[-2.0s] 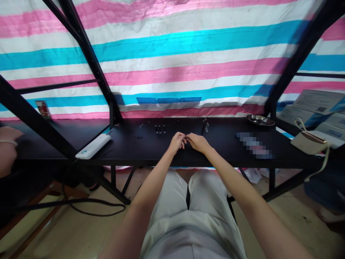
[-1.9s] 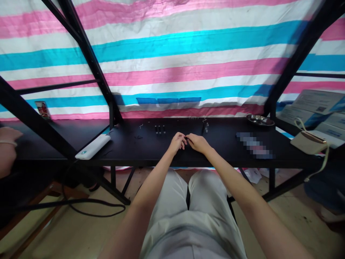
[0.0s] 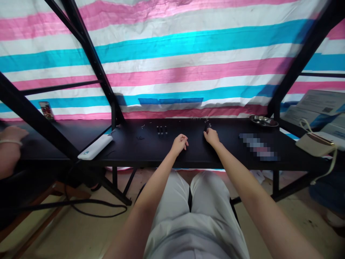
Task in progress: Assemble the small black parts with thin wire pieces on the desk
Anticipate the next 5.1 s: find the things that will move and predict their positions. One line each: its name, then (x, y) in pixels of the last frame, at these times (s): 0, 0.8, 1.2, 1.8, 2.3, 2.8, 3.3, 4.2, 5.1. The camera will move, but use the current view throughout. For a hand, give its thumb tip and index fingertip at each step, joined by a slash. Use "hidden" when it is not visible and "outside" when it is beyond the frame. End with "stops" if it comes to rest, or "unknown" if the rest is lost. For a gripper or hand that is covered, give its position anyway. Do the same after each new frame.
small black pen-like part: (166, 129) (166, 129) (166, 129) (166, 129) (166, 127) (185, 133) (187, 137) stops
left hand: (187, 139)/(187, 140) (187, 139)/(187, 140) (187, 139)/(187, 140) (183, 137)/(182, 133) (168, 132)/(166, 127) (180, 133)/(182, 131) (187, 136)/(188, 136) (183, 135)/(184, 134) (184, 136)/(185, 135)
right hand: (205, 132)/(205, 133) (208, 134)/(209, 136) (207, 135)/(211, 135) (206, 139)/(204, 139) (204, 138)/(201, 139) (192, 135)/(191, 133) (192, 136)/(192, 140) (194, 135)/(194, 138) (191, 138)/(190, 139)

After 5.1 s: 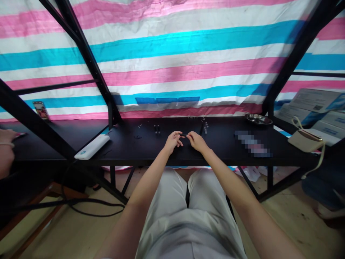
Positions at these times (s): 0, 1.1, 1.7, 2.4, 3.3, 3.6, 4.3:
small black pen-like part: (183, 136) (183, 136) (183, 136) (184, 138) (188, 137) (202, 130) (202, 129)
right hand: (188, 136)/(187, 137) (187, 136)/(187, 140) (187, 138)/(184, 136) (186, 140)/(184, 140) (189, 137)/(189, 138) (201, 133)/(201, 135) (201, 134)/(201, 135)

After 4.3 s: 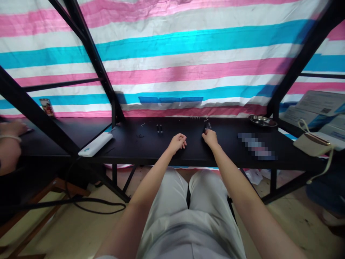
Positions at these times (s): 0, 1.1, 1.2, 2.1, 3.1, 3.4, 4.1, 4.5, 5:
small black pen-like part: (161, 129) (161, 129) (161, 129) (162, 126) (187, 139) stops
left hand: (186, 138)/(186, 139) (186, 138)/(186, 139) (186, 138)/(186, 139) (163, 129)/(164, 128) (186, 139)/(185, 137) (185, 138)/(185, 138) (184, 137)/(184, 140) (184, 137)/(184, 141) (182, 138)/(182, 138)
right hand: (203, 134)/(204, 135) (206, 135)/(210, 136) (207, 136)/(210, 137) (194, 139)/(197, 143) (193, 139)/(191, 139) (193, 139)/(191, 139) (192, 139)/(192, 139) (192, 140)/(189, 137) (192, 141)/(191, 139)

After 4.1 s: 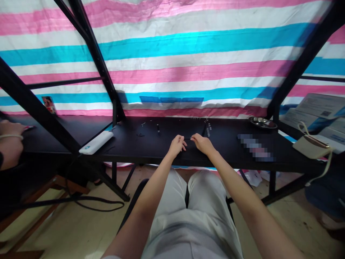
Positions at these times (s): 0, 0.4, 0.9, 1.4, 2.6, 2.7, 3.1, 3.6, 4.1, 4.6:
small black pen-like part: (187, 140) (187, 139) (186, 139) (188, 140) (205, 132) (205, 132) (205, 132) hidden hidden hidden
left hand: (184, 137)/(184, 140) (184, 137)/(184, 141) (182, 138)/(182, 138) (185, 141)/(186, 140) (187, 142)/(188, 142) (187, 141)/(188, 142) (187, 141)/(188, 142) (187, 141)/(188, 142) (169, 132)/(159, 130) (165, 128)/(163, 126)
right hand: (192, 139)/(191, 139) (191, 140)/(189, 137) (192, 140)/(191, 139) (191, 142)/(190, 141) (205, 134)/(205, 134) (204, 135)/(204, 135) (205, 135)/(205, 135) (208, 136)/(209, 137) (210, 134)/(215, 133) (212, 134)/(214, 132)

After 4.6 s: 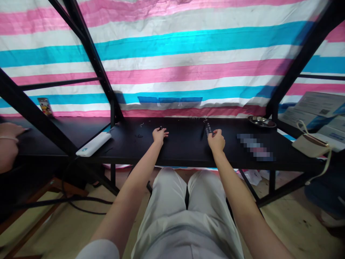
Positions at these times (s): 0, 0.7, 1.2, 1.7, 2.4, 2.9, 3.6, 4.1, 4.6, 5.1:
small black pen-like part: (160, 129) (186, 139) (187, 139) (186, 138) (188, 137) (201, 134) hidden hidden hidden hidden
left hand: (164, 129)/(162, 127) (188, 140)/(187, 139) (186, 139)/(184, 138) (189, 141)/(188, 138) (190, 140)/(188, 142) (201, 139)/(199, 139) (200, 139)/(194, 134) (199, 139)/(201, 130) (199, 139)/(200, 136) (195, 132)/(195, 130)
right hand: (212, 134)/(213, 132) (190, 140)/(189, 138) (190, 141)/(190, 138) (191, 141)/(187, 138) (198, 139)/(198, 139) (208, 139)/(209, 141) (207, 140)/(211, 139) (207, 139)/(211, 140) (208, 139)/(210, 140) (204, 138)/(203, 139)

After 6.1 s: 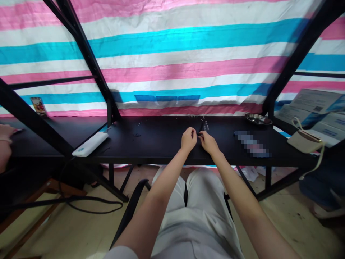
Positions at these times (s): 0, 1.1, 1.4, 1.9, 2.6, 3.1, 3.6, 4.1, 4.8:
small black pen-like part: (197, 135) (166, 125) (151, 127) (153, 130) stops
small black pen-like part: hidden hidden hidden hidden hidden (201, 129) (194, 132) (193, 131) (190, 134)
left hand: (195, 132)/(196, 133) (168, 129)/(167, 130) (153, 131)/(152, 132) (156, 133)/(154, 134) (180, 134)/(179, 122) (199, 136)/(202, 130) (192, 133)/(192, 132) (189, 131)/(190, 130) (188, 133)/(188, 132)
right hand: (200, 137)/(199, 133) (198, 138)/(196, 132) (198, 138)/(195, 132) (211, 132)/(210, 129) (207, 136)/(210, 135) (205, 135)/(208, 136) (204, 136)/(205, 137) (199, 136)/(200, 137) (189, 136)/(190, 137)

